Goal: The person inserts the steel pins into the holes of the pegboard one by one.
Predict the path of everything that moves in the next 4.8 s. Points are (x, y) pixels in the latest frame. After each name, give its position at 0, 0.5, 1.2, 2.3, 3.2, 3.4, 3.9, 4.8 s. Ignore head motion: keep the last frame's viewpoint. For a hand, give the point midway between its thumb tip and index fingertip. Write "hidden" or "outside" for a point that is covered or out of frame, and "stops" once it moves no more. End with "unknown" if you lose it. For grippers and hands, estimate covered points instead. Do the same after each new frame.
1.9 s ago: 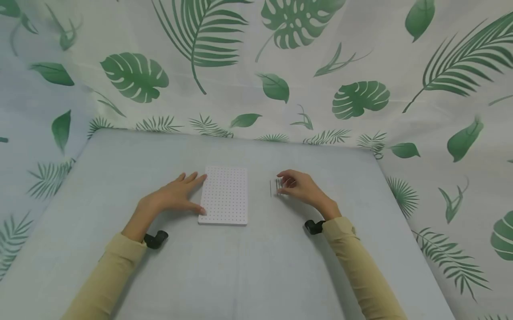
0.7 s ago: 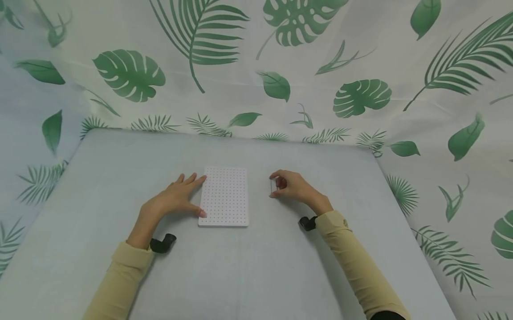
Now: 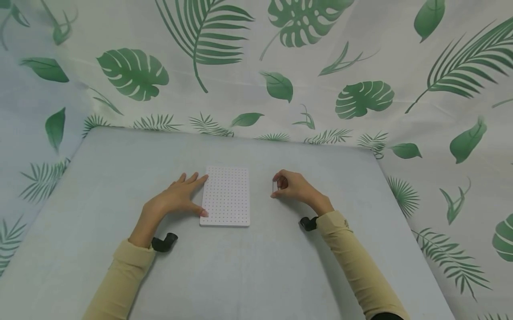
thin steel pin: (273, 187) (272, 181) (265, 178) (246, 176) (235, 171) stops
right hand: (282, 189) (281, 183) (273, 179) (255, 173) (245, 169) (244, 169) (242, 172) (256, 178)

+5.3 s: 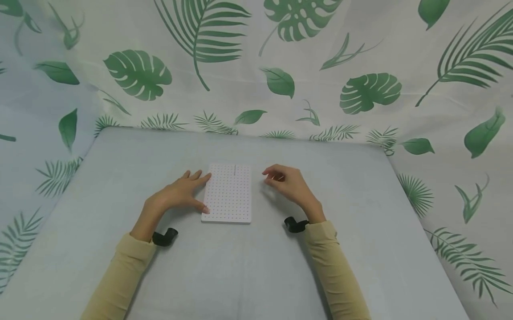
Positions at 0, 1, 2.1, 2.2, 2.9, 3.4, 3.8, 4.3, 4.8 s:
thin steel pin: hidden (282, 184) (282, 182) (282, 183) (282, 183) (283, 180) (284, 176) (283, 174) (272, 171)
right hand: (273, 178) (289, 182) (290, 184) (290, 184) (291, 185) (291, 180) (291, 179) (288, 176) (278, 172)

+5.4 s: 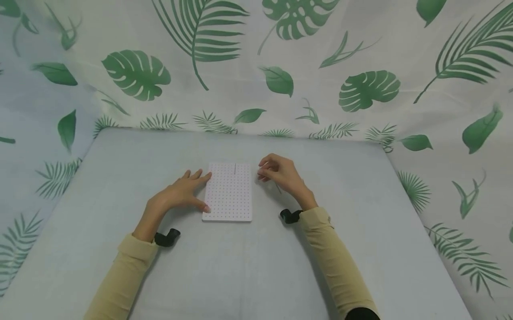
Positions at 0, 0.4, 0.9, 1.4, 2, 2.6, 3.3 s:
thin steel pin: (260, 170) (251, 168) (243, 169) (237, 169) (235, 171) stops
right hand: (268, 169) (259, 168) (252, 167) (247, 166) (244, 170) (248, 171) (263, 174)

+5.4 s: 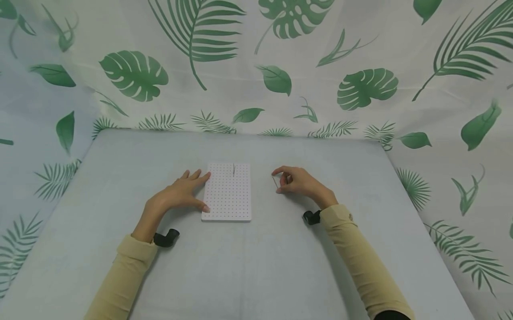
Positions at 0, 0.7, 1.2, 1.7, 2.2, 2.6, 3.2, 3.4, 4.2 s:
thin steel pin: (275, 181) (277, 181) (279, 178) (273, 174) (263, 172) (254, 171) (242, 172) (240, 172) (234, 175)
right hand: (284, 183) (286, 184) (287, 180) (282, 174) (271, 170) (262, 169) (253, 170) (250, 170) (245, 174)

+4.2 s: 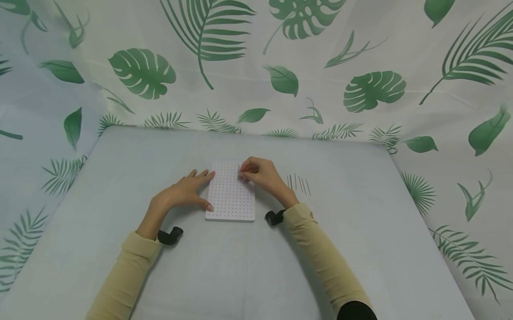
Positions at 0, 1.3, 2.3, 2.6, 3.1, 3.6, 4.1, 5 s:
thin steel pin: (288, 180) (288, 180) (288, 180) (288, 180) (289, 181) (289, 182) (290, 178) (277, 175)
right hand: (249, 174) (271, 177) (296, 182) (297, 183) (297, 182) (298, 183) (299, 179) (284, 176)

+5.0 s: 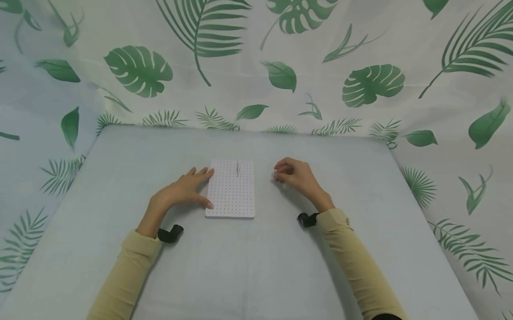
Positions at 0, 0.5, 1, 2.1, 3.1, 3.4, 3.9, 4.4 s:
thin steel pin: (276, 172) (266, 172) (254, 172) (241, 172) (238, 174) stops
right hand: (283, 173) (273, 172) (264, 171) (251, 171) (248, 174) (251, 175) (262, 175) (275, 176)

